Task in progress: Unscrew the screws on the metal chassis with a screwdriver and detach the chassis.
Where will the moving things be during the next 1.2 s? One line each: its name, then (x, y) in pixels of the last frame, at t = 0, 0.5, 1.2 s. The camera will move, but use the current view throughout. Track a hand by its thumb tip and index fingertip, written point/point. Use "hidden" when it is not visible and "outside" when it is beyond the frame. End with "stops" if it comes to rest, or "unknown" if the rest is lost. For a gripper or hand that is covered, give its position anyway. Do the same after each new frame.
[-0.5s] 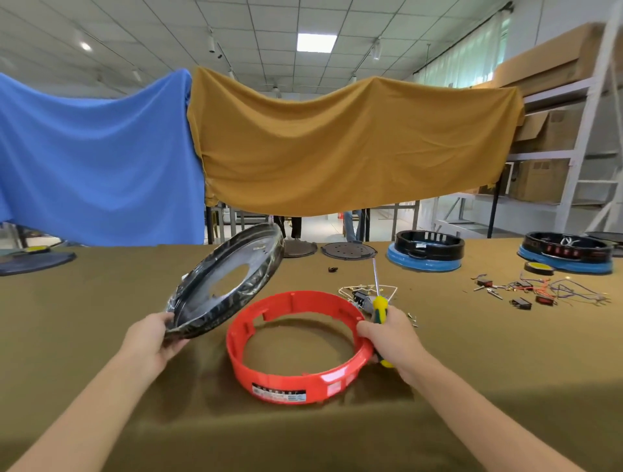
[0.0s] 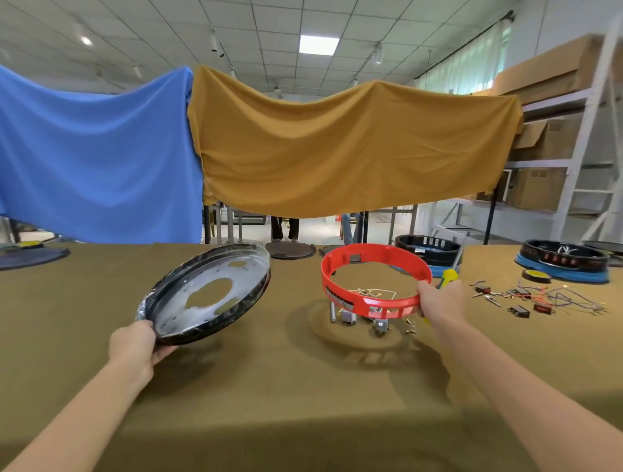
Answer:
round black metal chassis: (204, 294) (221, 311) (225, 311)
red plastic ring housing: (377, 280) (368, 305) (368, 306)
yellow-handled screwdriver: (449, 278) (437, 285) (321, 329)
left hand: (152, 326)/(156, 318) (183, 310)/(182, 318) (213, 335)/(201, 339)
right hand: (421, 288)/(430, 293) (411, 288)/(425, 297) (318, 337)/(325, 327)

